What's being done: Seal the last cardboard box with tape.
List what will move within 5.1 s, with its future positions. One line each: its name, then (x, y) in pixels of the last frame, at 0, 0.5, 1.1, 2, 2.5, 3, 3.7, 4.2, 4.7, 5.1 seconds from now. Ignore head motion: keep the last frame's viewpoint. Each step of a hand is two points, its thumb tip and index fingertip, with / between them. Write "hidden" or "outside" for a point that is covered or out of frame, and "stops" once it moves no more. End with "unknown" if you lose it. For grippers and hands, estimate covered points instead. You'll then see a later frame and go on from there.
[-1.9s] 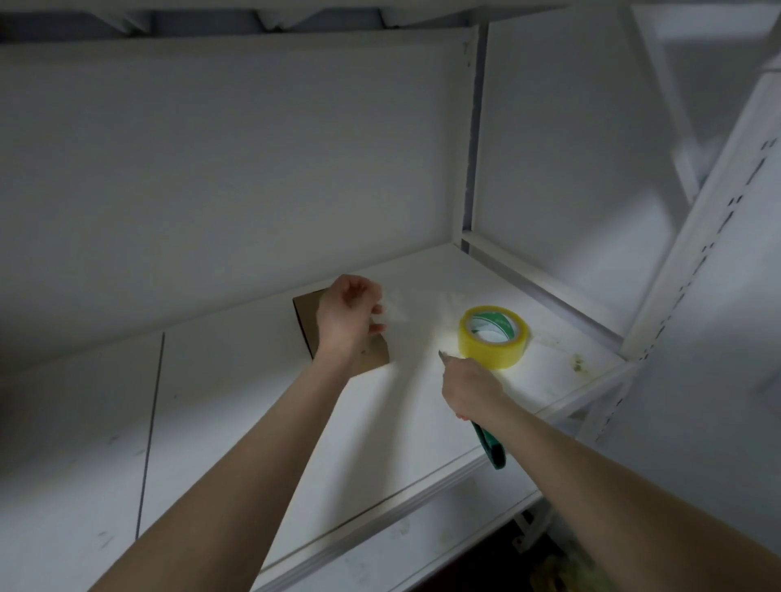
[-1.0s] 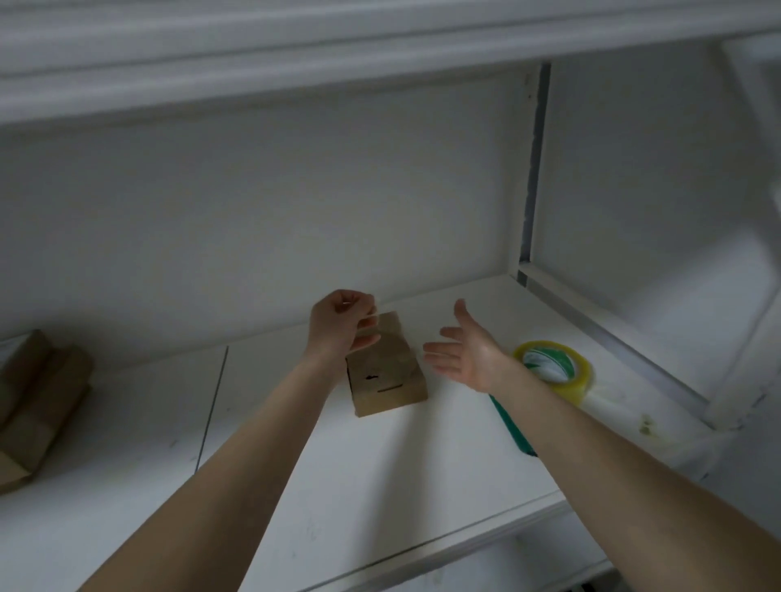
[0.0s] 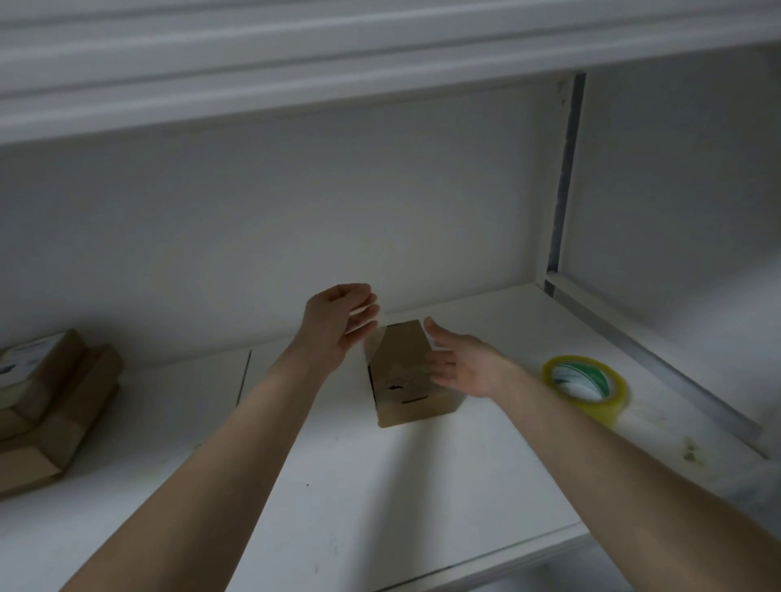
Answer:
strip of clear tape: (381, 347) (388, 322) (404, 372) (407, 398) (408, 396) (403, 394) (406, 396) hidden hidden hidden
left hand: (368, 287)/(370, 289) (350, 300)/(353, 301) (363, 373)/(362, 377) (366, 400)/(367, 405) (360, 395)/(345, 400) (395, 407)/(375, 387) (375, 415)/(384, 379) (407, 454)/(393, 392) (403, 450)/(393, 394) (407, 455)/(396, 393)
right hand: (419, 321)/(426, 345) (416, 341)/(419, 342) (437, 361)/(443, 366) (439, 390)/(447, 390) (458, 370)/(475, 361) (404, 401)/(422, 371) (435, 385)/(442, 369) (399, 458)/(394, 390) (400, 443)/(397, 394) (407, 442)/(408, 394)

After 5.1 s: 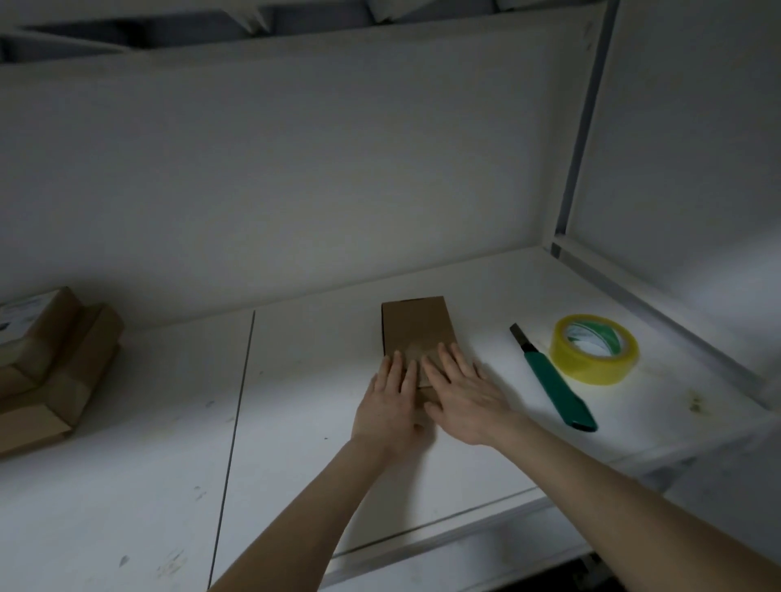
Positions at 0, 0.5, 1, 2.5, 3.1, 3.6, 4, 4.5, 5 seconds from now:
small brown cardboard box: (420, 345) (421, 347) (417, 347) (419, 328) (422, 324) (422, 322) (423, 340) stops
yellowish packing tape roll: (593, 347) (593, 347) (593, 347) (593, 347) (593, 347) (597, 342) (523, 302) (463, 318) (465, 330)
green utility knife: (554, 382) (554, 382) (554, 382) (542, 359) (498, 333) (509, 361) stops
left hand: (424, 410)/(412, 351) (426, 404)/(393, 349) (439, 411)/(415, 351) (436, 378)/(441, 342) (428, 358)/(440, 338) (422, 357)/(442, 336) (460, 297)/(430, 270) (436, 293)/(441, 287) (417, 297)/(424, 300)
right hand: (425, 398)/(423, 352) (423, 395)/(439, 344) (421, 405)/(420, 354) (534, 385)/(532, 357) (489, 336)/(485, 329) (556, 354)/(572, 347) (516, 306)/(521, 311) (463, 326)/(462, 322) (463, 332)/(456, 327)

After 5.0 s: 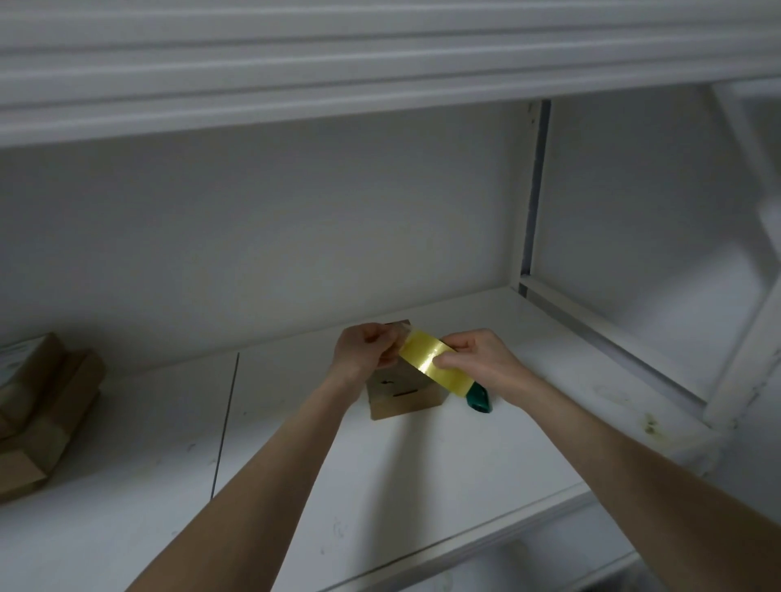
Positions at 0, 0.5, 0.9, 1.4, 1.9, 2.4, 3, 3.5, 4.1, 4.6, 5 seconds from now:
yellowish packing tape roll: (437, 363) (442, 364) (443, 359) (453, 358) (459, 358) (467, 358) (460, 359) (463, 364) (470, 361) (467, 365) (471, 369)
left hand: (393, 333)/(399, 336) (408, 345)/(407, 336) (407, 336)/(408, 331) (424, 332)/(426, 333) (423, 338)/(421, 342) (429, 349)/(430, 342) (419, 342)/(420, 340) (424, 353)/(428, 337) (424, 346)/(434, 336) (428, 355)/(433, 347) (437, 339)/(438, 336)
right hand: (434, 363)/(427, 359) (438, 362)/(433, 361) (446, 351)/(445, 357) (452, 354)/(444, 349) (454, 356)/(447, 356) (465, 355)/(454, 357) (455, 353)/(449, 351) (466, 349)/(460, 350) (472, 350)/(466, 350) (470, 353)/(466, 355) (467, 357)/(468, 359)

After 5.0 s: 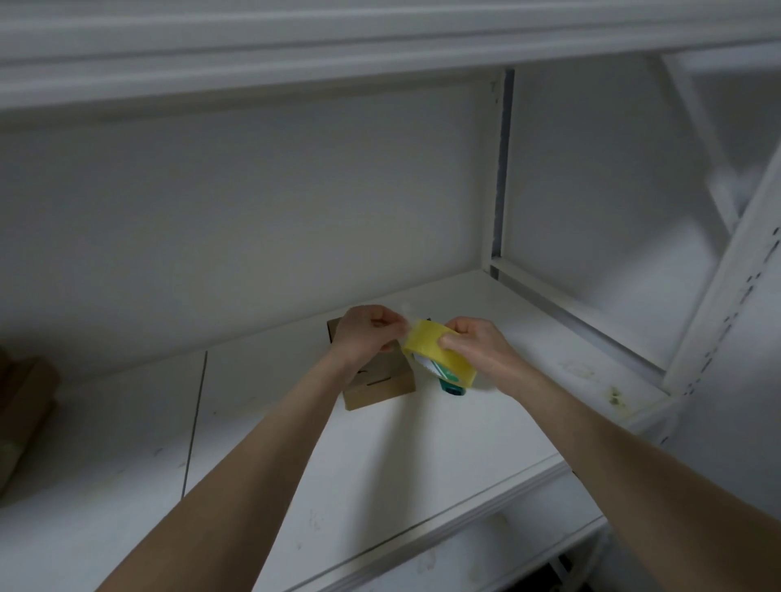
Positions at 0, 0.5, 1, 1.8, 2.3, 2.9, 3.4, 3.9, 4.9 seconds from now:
yellowish packing tape roll: (441, 354) (442, 349) (450, 348) (453, 351) (451, 361) stops
left hand: (406, 325)/(407, 322) (402, 325)/(399, 324) (396, 316)/(409, 301) (416, 339)/(415, 336) (414, 340)/(416, 338) (420, 343)/(421, 340) (411, 339)/(415, 335) (412, 346)/(410, 357) (415, 346)/(417, 344)
right hand: (436, 342)/(438, 344) (424, 337)/(428, 321) (434, 322)/(431, 312) (441, 317)/(438, 307) (444, 319)/(441, 314) (438, 326)/(436, 319) (436, 325)/(433, 320) (428, 333)/(427, 327) (432, 323)/(432, 318)

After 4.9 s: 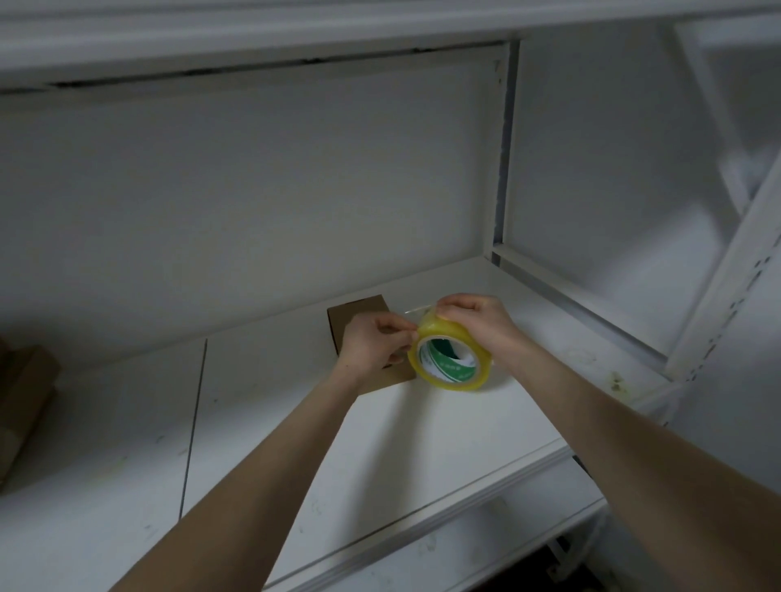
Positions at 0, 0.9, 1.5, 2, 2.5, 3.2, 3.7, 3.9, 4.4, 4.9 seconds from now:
yellowish packing tape roll: (450, 353) (445, 355) (458, 353) (454, 354) (465, 357) (463, 361) (432, 352) (430, 340) (442, 334) (438, 357)
left hand: (417, 333)/(418, 331) (409, 330)/(408, 339) (403, 326)/(406, 324) (416, 334)/(417, 336) (402, 325)/(403, 328) (396, 314)/(396, 318) (403, 310)/(405, 312) (385, 308)/(391, 317) (369, 307)/(379, 314) (361, 319)/(370, 327)
right hand: (433, 310)/(434, 305) (424, 316)/(424, 313) (440, 312)/(440, 309) (435, 311)/(434, 308) (441, 312)/(444, 313) (430, 308)/(434, 320) (426, 348)/(426, 309) (418, 339)/(418, 317) (408, 326)/(439, 328) (428, 332)/(436, 341)

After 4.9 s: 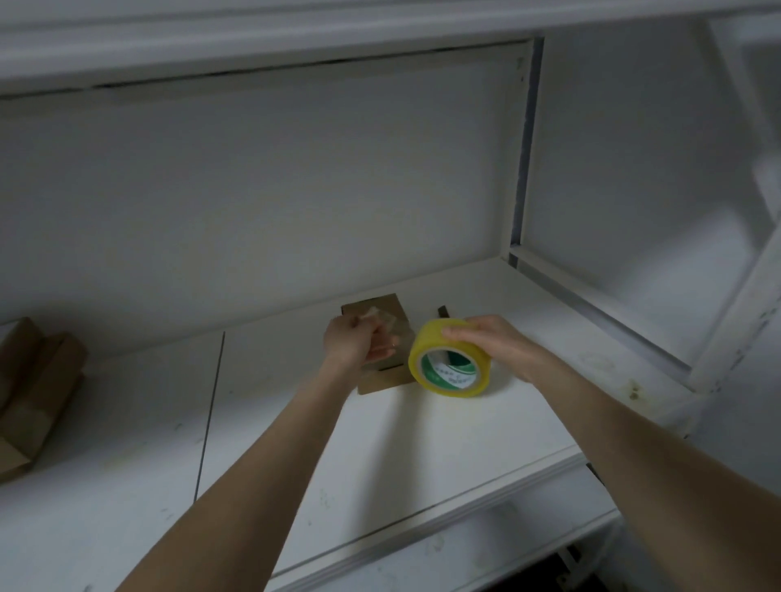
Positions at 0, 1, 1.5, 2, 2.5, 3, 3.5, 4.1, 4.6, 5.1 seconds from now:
small brown cardboard box: (383, 343) (383, 343) (383, 343) (383, 343) (383, 343) (383, 343) (380, 355) (364, 332) (345, 312) (371, 318)
yellowish packing tape roll: (450, 358) (463, 338) (453, 344) (451, 367) (448, 369) (451, 368) (450, 369) (447, 349) (445, 346) (433, 357)
left hand: (374, 318)/(383, 326) (335, 335)/(346, 346) (338, 354)/(349, 364) (327, 368)/(338, 377) (327, 375)/(331, 396) (294, 366)/(305, 351) (350, 376)/(352, 384) (339, 325)/(346, 351) (314, 307)/(336, 324) (343, 330)/(374, 343)
right hand: (440, 333)/(448, 342) (416, 312)/(436, 317) (416, 330)/(432, 324) (403, 358)/(422, 337) (403, 361)/(425, 342) (403, 361)/(425, 343) (404, 363)/(424, 344) (409, 315)/(441, 329) (408, 305)/(438, 325) (398, 308)/(412, 325)

